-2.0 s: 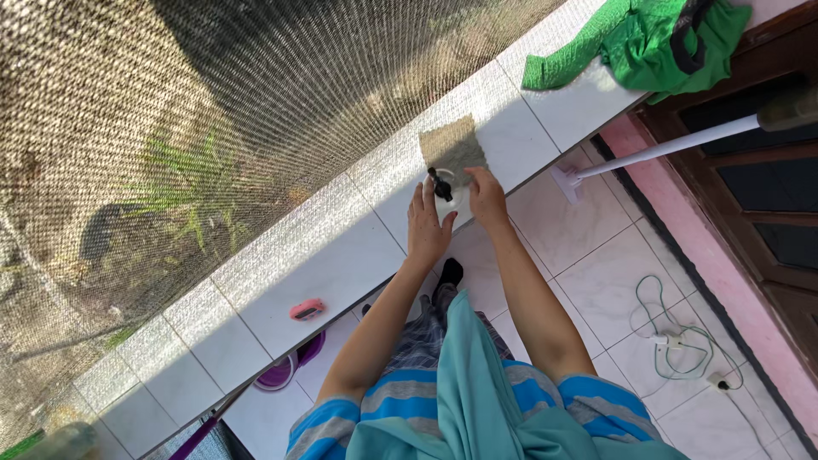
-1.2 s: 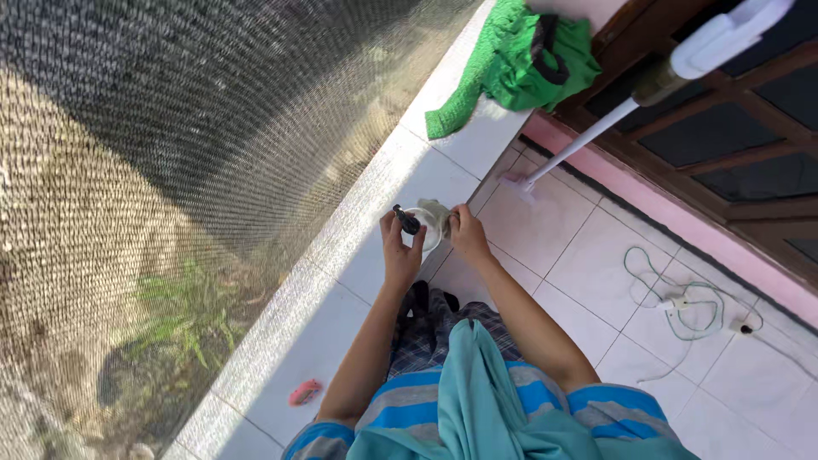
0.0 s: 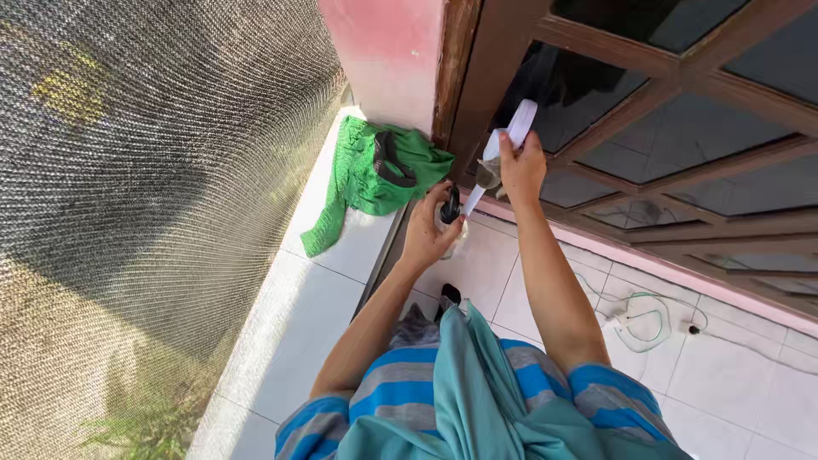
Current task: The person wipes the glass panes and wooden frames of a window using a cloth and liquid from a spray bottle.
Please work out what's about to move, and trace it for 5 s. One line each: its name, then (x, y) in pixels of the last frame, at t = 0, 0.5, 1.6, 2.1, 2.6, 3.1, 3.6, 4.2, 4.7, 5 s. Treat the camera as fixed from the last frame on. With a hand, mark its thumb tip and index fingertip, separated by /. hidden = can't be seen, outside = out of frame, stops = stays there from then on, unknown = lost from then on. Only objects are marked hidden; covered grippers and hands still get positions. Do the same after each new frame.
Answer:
clear spray bottle with black nozzle: (451, 222) (442, 201) (355, 305) outside outside outside outside outside outside outside
beige cleaning cloth: (493, 175) hidden (381, 280) outside outside outside outside outside outside outside
white long-handled spray mop: (493, 160) (441, 148) (369, 234) (298, 451) outside outside outside outside outside outside
left hand: (462, 220)/(447, 183) (452, 203)/(434, 167) (368, 297)/(325, 282) outside outside outside outside outside outside outside
right hand: (501, 137)/(516, 145) (444, 140)/(459, 143) (362, 271)/(369, 253) outside outside outside outside outside outside outside

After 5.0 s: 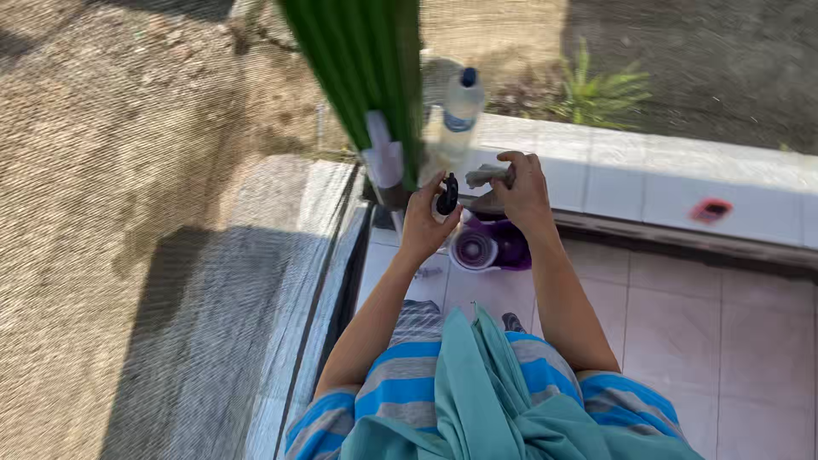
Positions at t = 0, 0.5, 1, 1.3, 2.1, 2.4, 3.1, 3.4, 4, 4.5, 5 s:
clear spray bottle with black nozzle: (446, 204) (726, 269) outside outside outside outside outside outside outside outside outside
beige cleaning cloth: (487, 185) (805, 264) outside outside outside outside outside outside outside outside outside
left hand: (461, 209)/(441, 171) (751, 276)/(761, 223) outside outside outside outside outside outside outside outside outside
right hand: (493, 181)/(501, 160) outside outside outside outside outside outside outside outside outside outside

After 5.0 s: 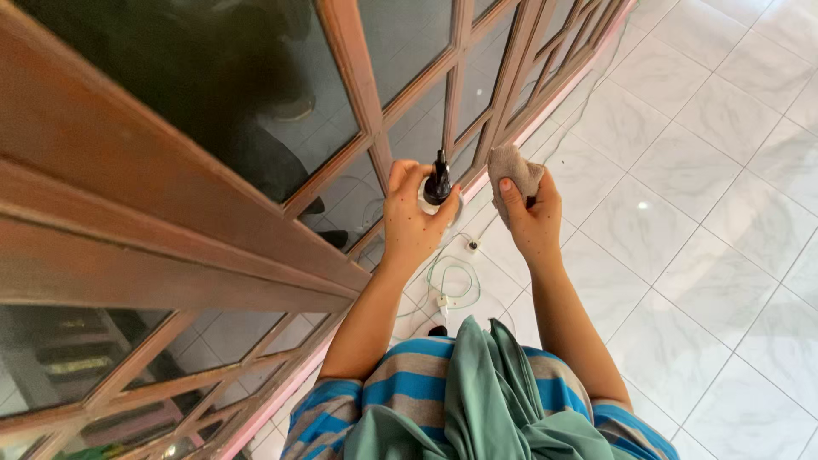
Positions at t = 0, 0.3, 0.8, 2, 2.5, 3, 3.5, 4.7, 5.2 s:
clear spray bottle with black nozzle: (438, 194) (482, 150) (635, 65) outside outside outside outside (618, 110) (555, 136)
beige cleaning cloth: (511, 175) (552, 134) (719, 46) outside outside outside outside (626, 32) (538, 74)
left hand: (456, 190)/(439, 173) (498, 144)/(477, 119) (655, 60)/(633, 30) outside outside outside outside (614, 94)/(588, 98) (555, 121)/(529, 130)
right hand: (505, 179)/(510, 172) (547, 136)/(550, 132) (720, 44)/(711, 45) outside outside outside outside (633, 32)/(613, 30) (545, 76)/(527, 72)

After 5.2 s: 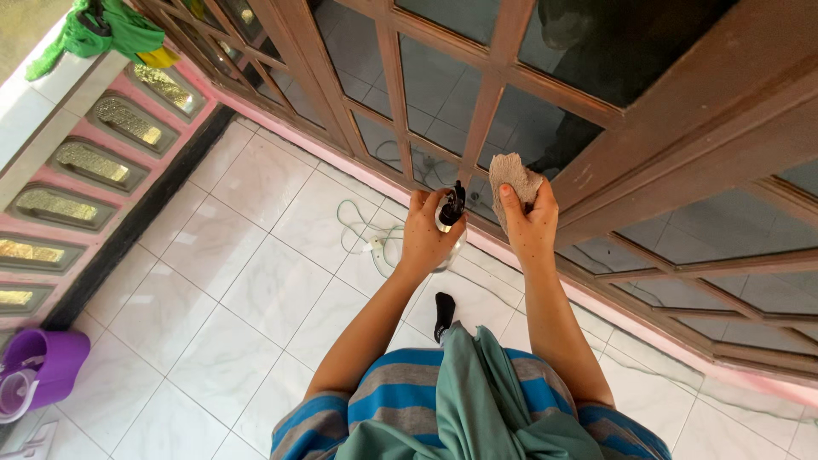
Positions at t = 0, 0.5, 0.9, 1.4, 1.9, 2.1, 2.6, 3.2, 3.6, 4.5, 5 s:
clear spray bottle with black nozzle: (449, 221) (351, 153) (217, 112) (90, 93) (112, 8) outside outside outside (5, 31) outside outside
beige cleaning cloth: (511, 183) (420, 117) (308, 82) (182, 73) outside outside outside outside (33, 7) outside outside
left hand: (465, 216)/(448, 192) (383, 161)/(366, 143) (276, 127)/(258, 109) (175, 114)/(150, 93) (187, 40)/(177, 30) (174, 16)/(165, 11) outside (43, 13)/outside (63, 58)/(37, 45) outside outside
right hand: (505, 186)/(515, 174) (412, 121)/(422, 111) (301, 84)/(312, 75) (175, 79)/(184, 69) outside outside outside outside (28, 7)/(42, 5) outside outside

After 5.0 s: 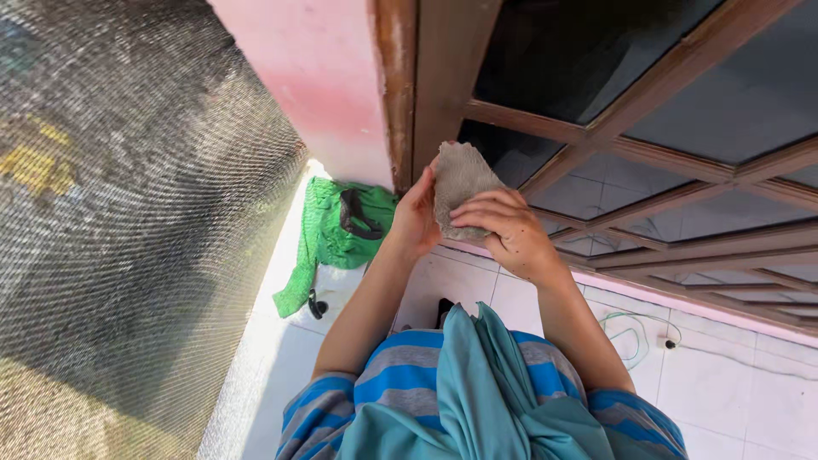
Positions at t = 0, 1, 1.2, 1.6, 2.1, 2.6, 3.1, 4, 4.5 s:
beige cleaning cloth: (463, 188) (545, 84) (541, 76) (564, 34) outside outside (475, 90) outside outside
left hand: (427, 168)/(453, 149) (525, 98)/(559, 52) (520, 108)/(538, 61) (509, 58)/(534, 11) (455, 55)/outside outside (473, 132)/(456, 78) outside outside
right hand: (492, 237)/(461, 225) (576, 123)/(590, 121) (518, 125)/(540, 94) (520, 73)/(544, 39) (451, 50)/outside outside (459, 127)/(470, 94) outside outside

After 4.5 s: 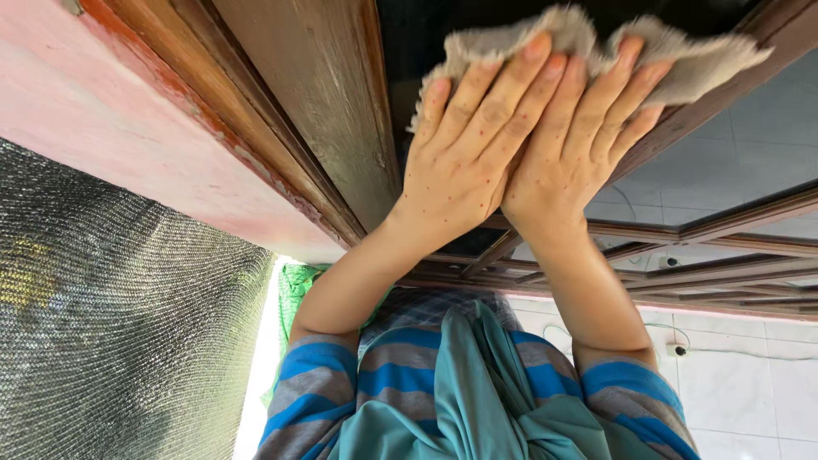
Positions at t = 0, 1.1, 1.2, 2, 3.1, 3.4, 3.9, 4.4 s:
beige cleaning cloth: (582, 66) (501, 188) (473, 223) (482, 207) (506, 191) (516, 212) (614, 185) (713, 84)
left hand: (506, 131)/(542, 66) (475, 217)/(485, 182) (469, 244)/(469, 212) (466, 232)/(474, 200) (476, 231)/(481, 198) (503, 240)/(509, 210) (578, 213)/(586, 173) (653, 130)/(696, 71)
right hand: (530, 123)/(587, 65) (495, 224)/(502, 187) (477, 251)/(482, 219) (470, 242)/(485, 208) (489, 219)/(505, 195) (519, 241)/(526, 222) (593, 219)/(631, 184) (681, 150)/(717, 85)

